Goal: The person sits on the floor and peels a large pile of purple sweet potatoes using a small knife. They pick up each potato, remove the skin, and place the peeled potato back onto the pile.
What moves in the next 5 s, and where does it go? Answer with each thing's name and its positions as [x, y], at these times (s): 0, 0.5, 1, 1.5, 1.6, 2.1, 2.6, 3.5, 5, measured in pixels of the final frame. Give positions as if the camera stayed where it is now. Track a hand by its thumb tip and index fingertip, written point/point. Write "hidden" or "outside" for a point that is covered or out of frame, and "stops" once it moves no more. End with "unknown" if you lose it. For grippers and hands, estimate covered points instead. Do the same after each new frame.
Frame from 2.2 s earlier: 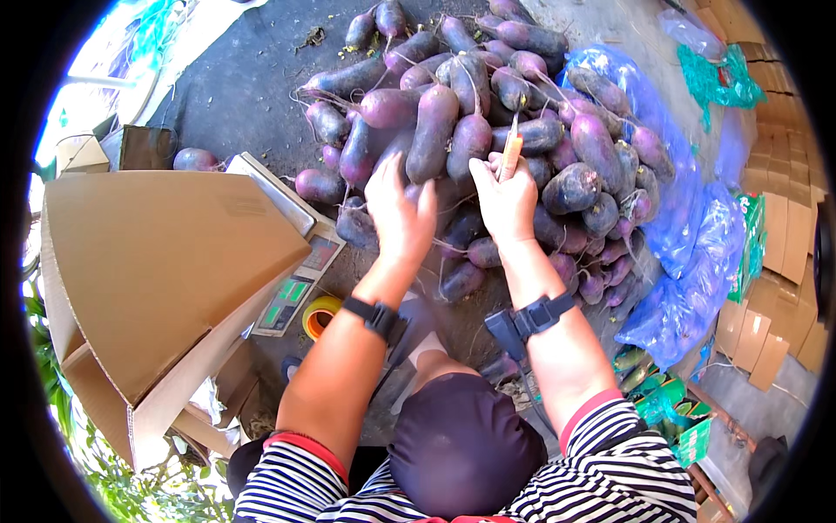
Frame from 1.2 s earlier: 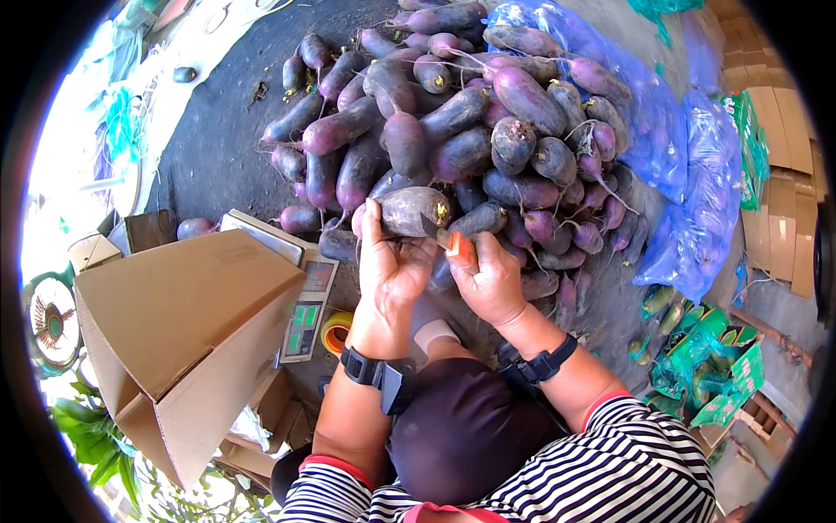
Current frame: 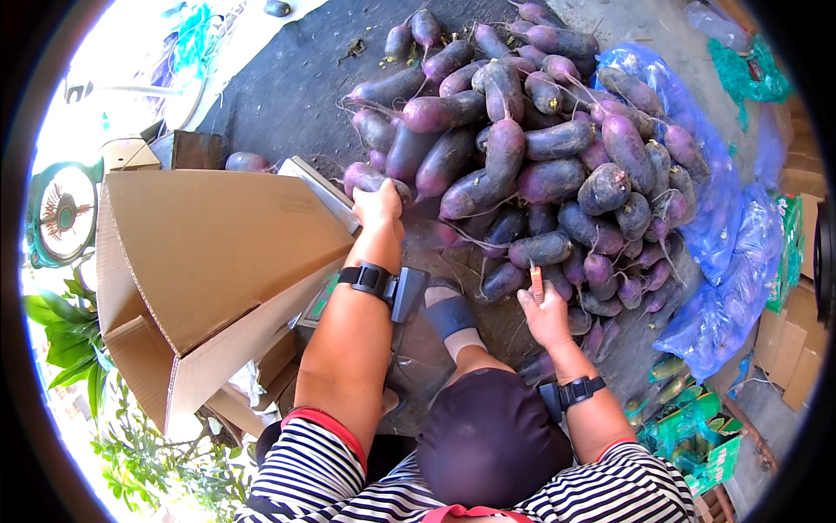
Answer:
small orange-handled knife: [537, 281] [541, 282] [535, 279] [541, 283] [543, 284] [561, 296] [597, 317] [619, 335] [574, 328]
purple sweet potato: [441, 111] [458, 107] [431, 161] [368, 145] [362, 145] [358, 126] stops
purple sweet potato: [604, 188] [604, 188] [604, 188] [604, 188] [604, 188] [604, 188] [604, 188] [609, 205] [436, 206]
left hand: [390, 179]/[364, 185] [448, 127]/[434, 86] [444, 199]/[403, 163] [399, 163]/[362, 164] [395, 165]/[360, 152] [431, 252]/[416, 228] [408, 279]/[398, 254] [614, 235]/[605, 176] [442, 170]/[411, 163]
right hand: [520, 292]/[530, 293] [523, 293]/[532, 296] [517, 291]/[525, 294] [521, 294]/[530, 298] [524, 295]/[532, 299] [541, 310]/[548, 313] [577, 322]/[575, 322] [600, 333]/[607, 328] [564, 341]/[572, 339]

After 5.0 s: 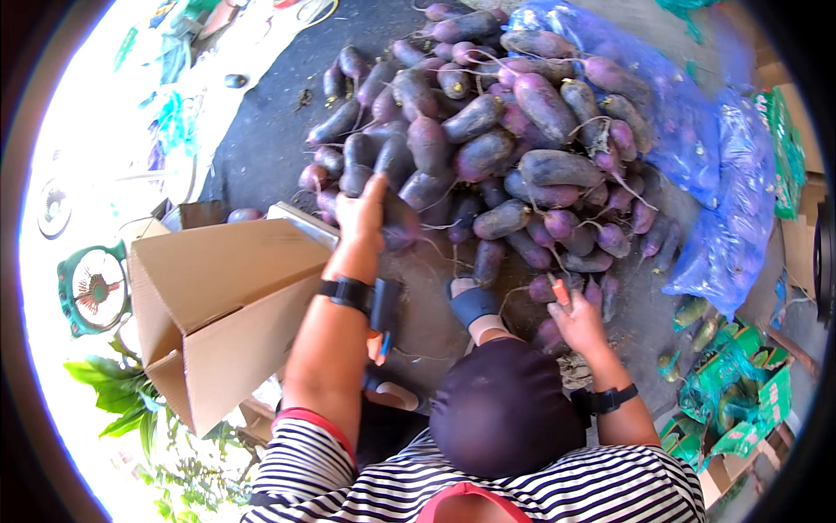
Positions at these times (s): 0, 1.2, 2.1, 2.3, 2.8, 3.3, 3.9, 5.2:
small orange-handled knife: [559, 290] [614, 258] [619, 247] [593, 282] [584, 277] [605, 253] [579, 296] [568, 300]
purple sweet potato: [381, 209] [377, 190] stops
purple sweet potato: [562, 169] [532, 188] [557, 247] [558, 253] [551, 258] [545, 255] [381, 152] hidden
left hand: [385, 178]/[366, 180] [556, 212]/[517, 163] [553, 271]/[565, 200] [553, 276]/[567, 210] [543, 281]/[555, 220] [544, 284]/[552, 221] [392, 162]/[353, 137] [457, 446]/[474, 424]
right hand: [550, 305]/[562, 302] [588, 263]/[589, 265] [618, 271]/[633, 268] [599, 296]/[618, 287] [590, 296]/[614, 290] [602, 268]/[622, 270] [564, 305]/[580, 303] [559, 313]/[564, 312]

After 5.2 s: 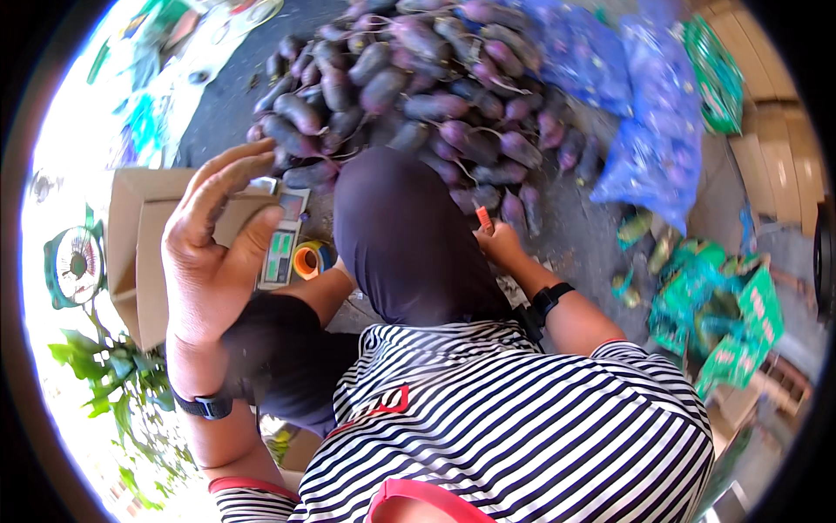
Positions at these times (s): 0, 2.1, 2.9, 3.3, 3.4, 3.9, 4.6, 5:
small orange-handled knife: [483, 218] [614, 249] [617, 211] [584, 239] [583, 239] [604, 218] [507, 247] [482, 245]
purple sweet potato: [473, 199] [526, 167] [546, 230] [533, 209] [536, 210] [542, 218] [289, 104] [289, 106]
left hand: [271, 207]/[265, 157] [548, 151]/[540, 143] [550, 251]/[561, 189] [536, 232]/[544, 172] [535, 232]/[542, 172] [548, 245]/[555, 180] [303, 94]/[287, 103] [301, 117]/[277, 107]
right hand: [475, 231]/[484, 233] [580, 232]/[589, 223] [615, 221]/[626, 231] [589, 245]/[610, 253] [583, 245]/[604, 252] [598, 230]/[609, 239] [492, 254]/[506, 261] [482, 251]/[486, 249]

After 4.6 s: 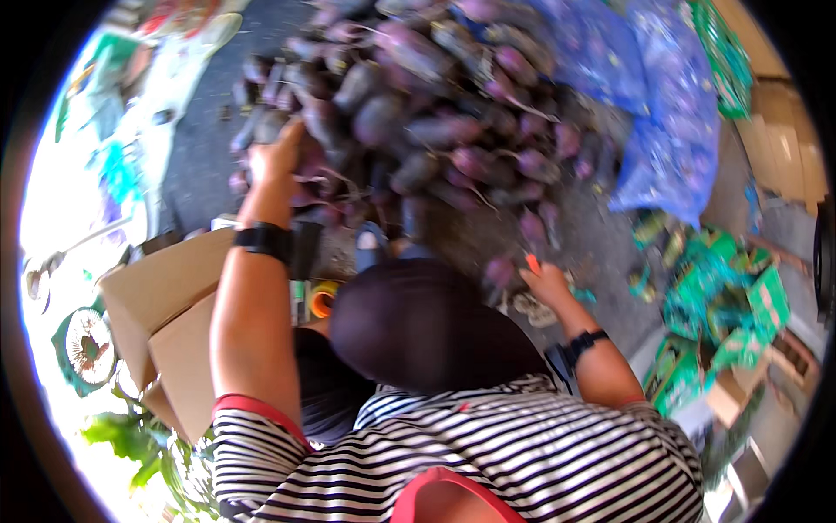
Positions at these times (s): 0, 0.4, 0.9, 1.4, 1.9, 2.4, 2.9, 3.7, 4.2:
small orange-handled knife: [533, 263] [506, 259] [558, 240] [621, 289] [618, 278] [620, 250] [551, 257] [497, 235] [477, 224]
purple sweet potato: [498, 275] [498, 275] [534, 259] [628, 280] [597, 263] [607, 295] [295, 117] [293, 135] [293, 135]
purple sweet potato: [415, 173] [415, 173] [415, 173] [415, 173] [415, 173] [415, 173] [415, 173] [416, 166] [436, 192]
left hand: [293, 125]/[276, 135] [295, 149]/[265, 138] [281, 187]/[269, 161] [643, 285]/[597, 210] [585, 271]/[577, 222] [595, 311]/[604, 257] [341, 96]/[327, 87] [414, 183]/[402, 149] [443, 210]/[432, 171]
right hand: [519, 273]/[532, 276] [507, 267]/[510, 263] [558, 263]/[563, 265] [597, 289]/[591, 282] [620, 285]/[636, 287] [617, 263]/[620, 263] [543, 269]/[552, 262] [481, 244]/[487, 243] [477, 231]/[487, 224]

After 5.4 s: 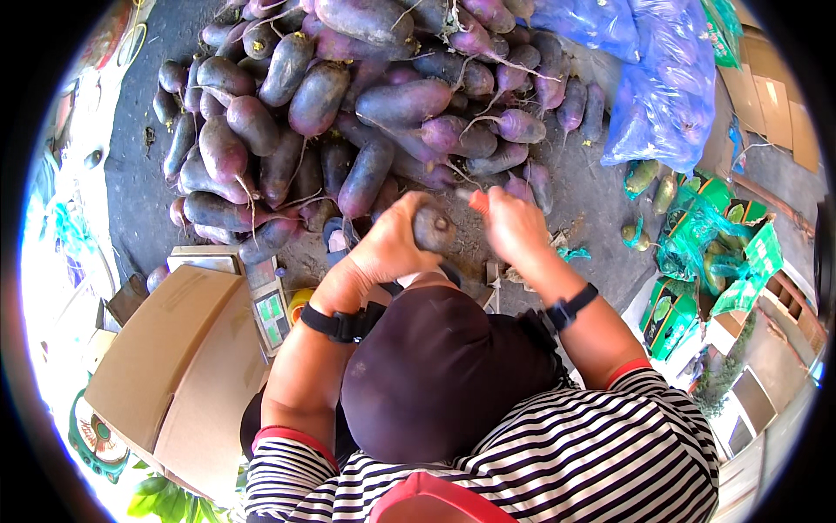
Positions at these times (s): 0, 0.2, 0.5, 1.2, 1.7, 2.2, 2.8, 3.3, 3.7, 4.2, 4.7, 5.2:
small orange-handled knife: [474, 199] [491, 202] [499, 186] [568, 245] [491, 177] [491, 160] [475, 199] [447, 89] [468, 157] [487, 180] [506, 165] [495, 207]
purple sweet potato: [434, 228] [417, 215] [333, 152] [328, 150] [328, 150] [328, 150] [328, 150] [328, 150] [328, 150] [328, 150] [328, 150] hidden
purple sweet potato: [496, 158] [496, 158] [496, 158] [479, 186] [401, 145] [437, 195] [344, 153] [351, 174] [329, 191] stops
purple sweet potato: [404, 102] [404, 102] [404, 102] [404, 102] [404, 102] [404, 102] [404, 102] [407, 102] [420, 134] [426, 158] [443, 210] [353, 155]
left hand: [440, 253]/[435, 201] [426, 235]/[414, 182] [348, 169]/[320, 137] [427, 144]/[467, 173] [429, 164]/[389, 118] [451, 223]/[432, 157] [359, 181]/[315, 139] [373, 186]/[334, 151] [400, 131]/[434, 155] [451, 193]/[415, 132] [455, 250]/[453, 178] [369, 192]/[326, 139]
right hand: [489, 212]/[498, 208] [490, 211]/[503, 209] [477, 189]/[483, 185] [516, 263]/[512, 262] [489, 189]/[490, 172] [508, 175]/[515, 170] [478, 210]/[488, 208] [458, 107]/[445, 81] [451, 179]/[458, 133] [493, 191]/[499, 170] [522, 174]/[525, 172] [495, 218]/[505, 209]

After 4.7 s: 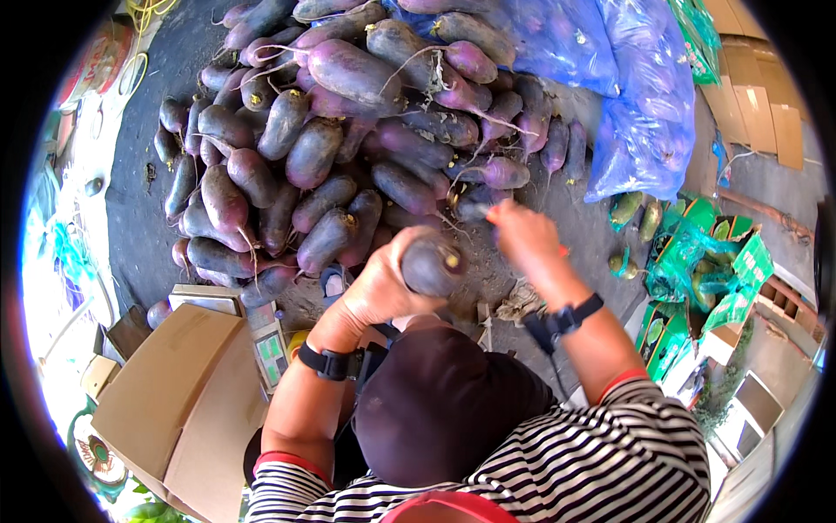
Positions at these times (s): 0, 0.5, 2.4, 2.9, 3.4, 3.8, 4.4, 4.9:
small orange-handled knife: [490, 213] [481, 253] [481, 235] [470, 240] [473, 243] [469, 250] [476, 234] [491, 236]
purple sweet potato: [431, 264] [349, 212] [300, 217] stops
purple sweet potato: [405, 187] [405, 187] [411, 196] [388, 187] [301, 205] [286, 211] [265, 221] [265, 221]
purple sweet potato: [313, 153] [313, 153] [313, 153] [313, 153] [313, 153] [313, 153] [350, 141] [446, 217]
left hand: [443, 300]/[439, 232] [362, 246]/[321, 195] [439, 234]/[404, 182] [414, 223]/[375, 169] [316, 223]/[282, 193] [311, 192]/[276, 158] [360, 166]/[332, 112] [452, 246]/[444, 183]
right hand: [505, 222]/[508, 219] [481, 263]/[491, 254] [470, 243]/[480, 236] [459, 251]/[468, 240] [461, 256]/[468, 246] [455, 260]/[461, 250] [459, 243]/[465, 233] [497, 240]/[514, 235]

